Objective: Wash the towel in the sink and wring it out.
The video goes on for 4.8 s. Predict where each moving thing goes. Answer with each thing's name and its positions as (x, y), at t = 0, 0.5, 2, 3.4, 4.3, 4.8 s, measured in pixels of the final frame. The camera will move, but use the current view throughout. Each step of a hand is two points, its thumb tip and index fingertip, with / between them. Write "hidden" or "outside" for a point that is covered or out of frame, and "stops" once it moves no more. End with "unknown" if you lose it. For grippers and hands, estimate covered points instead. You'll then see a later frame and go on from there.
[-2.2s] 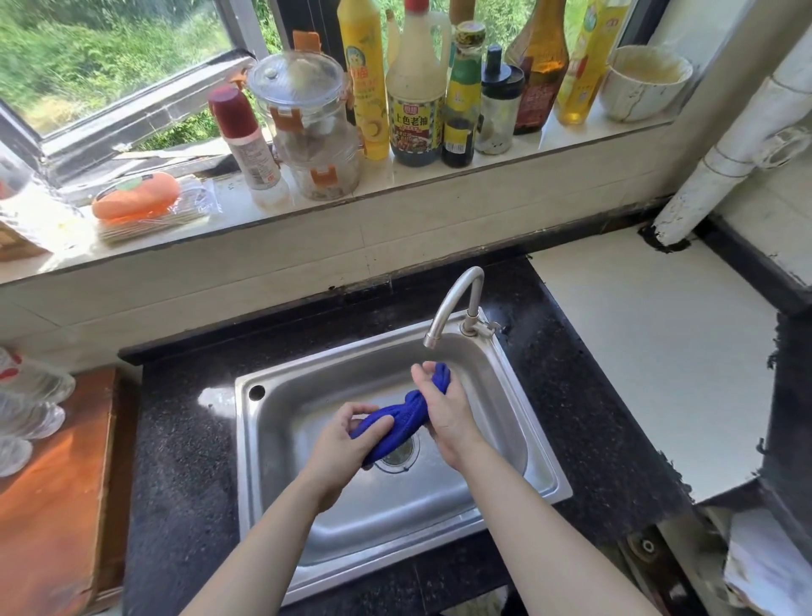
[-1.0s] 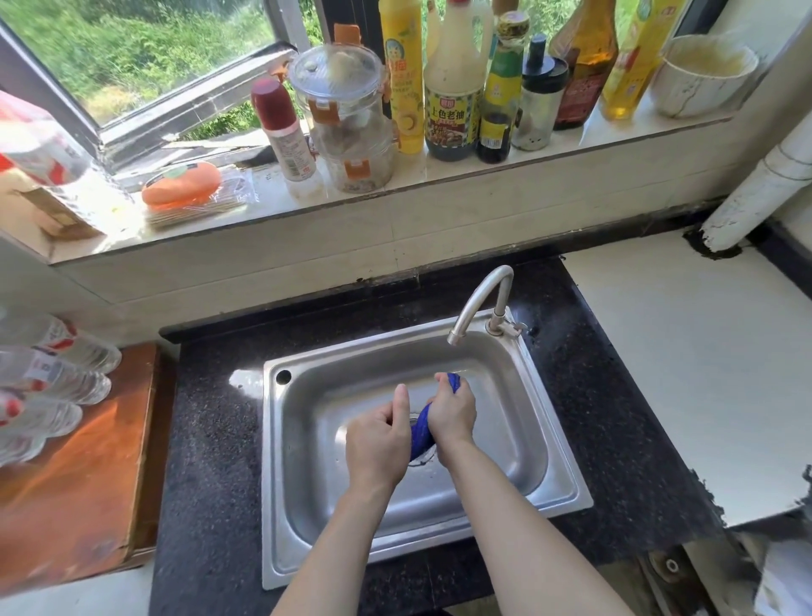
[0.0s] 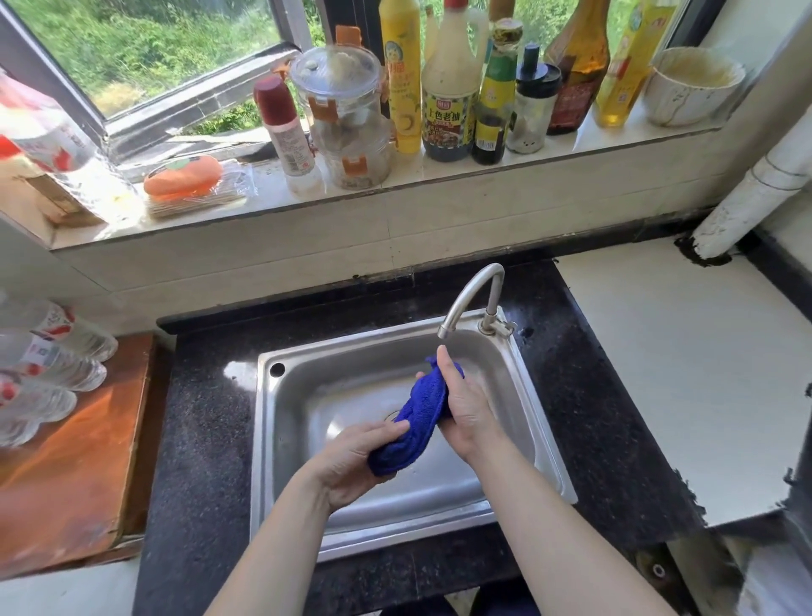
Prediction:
blue towel: (417, 419) (418, 429) (436, 420) (431, 428) (415, 415) (402, 405)
left hand: (415, 430)/(416, 435) (411, 455)/(383, 430) (434, 432)/(425, 416) (420, 449)/(400, 432) (403, 437)/(405, 414) (388, 413)/(399, 417)
right hand: (436, 349)/(423, 364) (437, 367)/(426, 364) (457, 378)/(447, 368) (448, 349)/(456, 377) (448, 383)/(440, 383) (399, 419)/(412, 346)

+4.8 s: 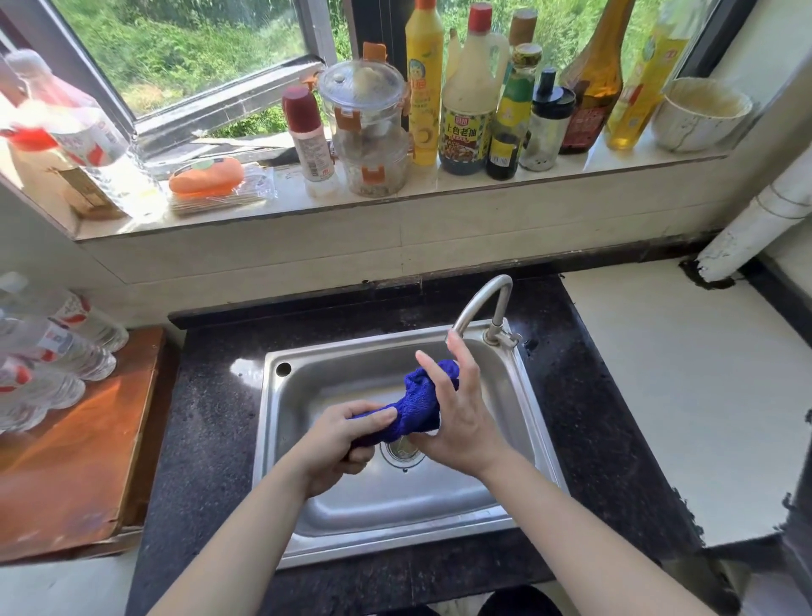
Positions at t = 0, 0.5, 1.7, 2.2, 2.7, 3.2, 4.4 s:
blue towel: (409, 408) (398, 415) (378, 411) (393, 427) (394, 413) (393, 412) (388, 408)
left hand: (396, 414)/(405, 419) (388, 424)/(391, 399) (354, 390)/(380, 402) (398, 444)/(406, 438) (386, 420)/(389, 412) (374, 412)/(384, 413) (376, 415)/(380, 388)
right hand: (405, 422)/(421, 350) (406, 430)/(425, 423) (404, 400)/(406, 391) (413, 417)/(412, 388) (410, 385)/(410, 414) (402, 406)/(401, 409) (398, 397)/(392, 418)

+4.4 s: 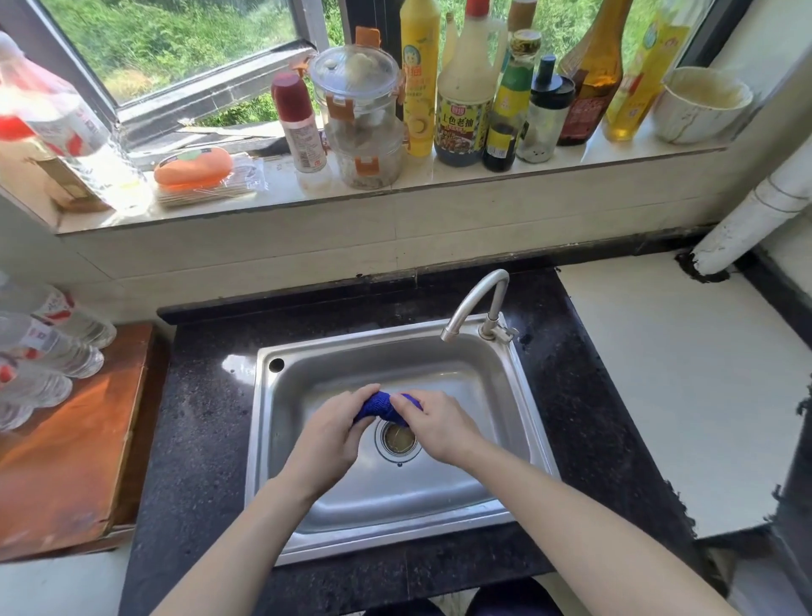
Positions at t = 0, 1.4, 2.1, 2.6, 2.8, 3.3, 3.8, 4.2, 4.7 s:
blue towel: (384, 406) (388, 424) (390, 411) (382, 398) (386, 398) (378, 423) (391, 411) (395, 408) (378, 399)
left hand: (372, 413)/(376, 385) (380, 451)/(385, 410) (371, 417)/(382, 384) (368, 406)/(367, 376) (365, 399)/(365, 382) (371, 447)/(371, 425) (375, 422)/(378, 392) (379, 416)/(388, 391) (364, 409)/(364, 379)
right hand: (395, 395)/(388, 416) (417, 422)/(409, 399) (395, 405)/(406, 429) (391, 396)/(387, 398) (394, 412)/(399, 379) (404, 420)/(395, 391) (395, 413)/(392, 413) (398, 404)/(400, 427) (380, 399)/(378, 402)

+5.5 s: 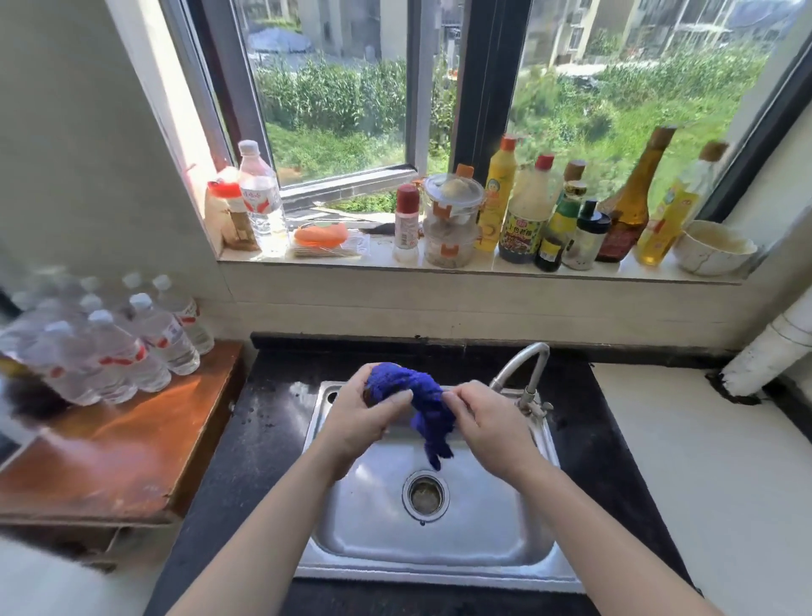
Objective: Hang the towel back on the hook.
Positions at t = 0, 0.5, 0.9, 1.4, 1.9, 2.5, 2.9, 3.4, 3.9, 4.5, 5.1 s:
blue towel: (419, 399) (388, 471) (268, 610) hidden hidden hidden hidden hidden hidden hidden hidden
left hand: (414, 396)/(405, 377) (386, 461)/(382, 457) outside unknown
right hand: (448, 396)/(445, 409) (407, 467)/(390, 437) (299, 566)/(306, 574) outside unknown

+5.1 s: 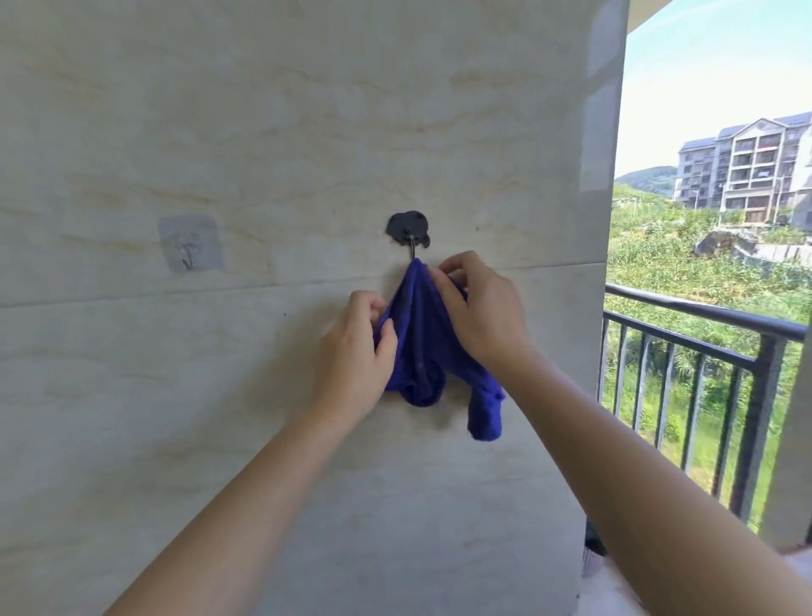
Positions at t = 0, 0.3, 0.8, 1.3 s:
blue towel: (425, 343) (419, 370) (427, 375) (415, 378)
left hand: (389, 322)/(381, 308) (388, 364)/(368, 394) (395, 347)/(399, 346) (363, 377)/(363, 365)
right hand: (435, 268)/(439, 276) (448, 344)/(459, 359) (473, 318)/(478, 311) (475, 366)/(461, 339)

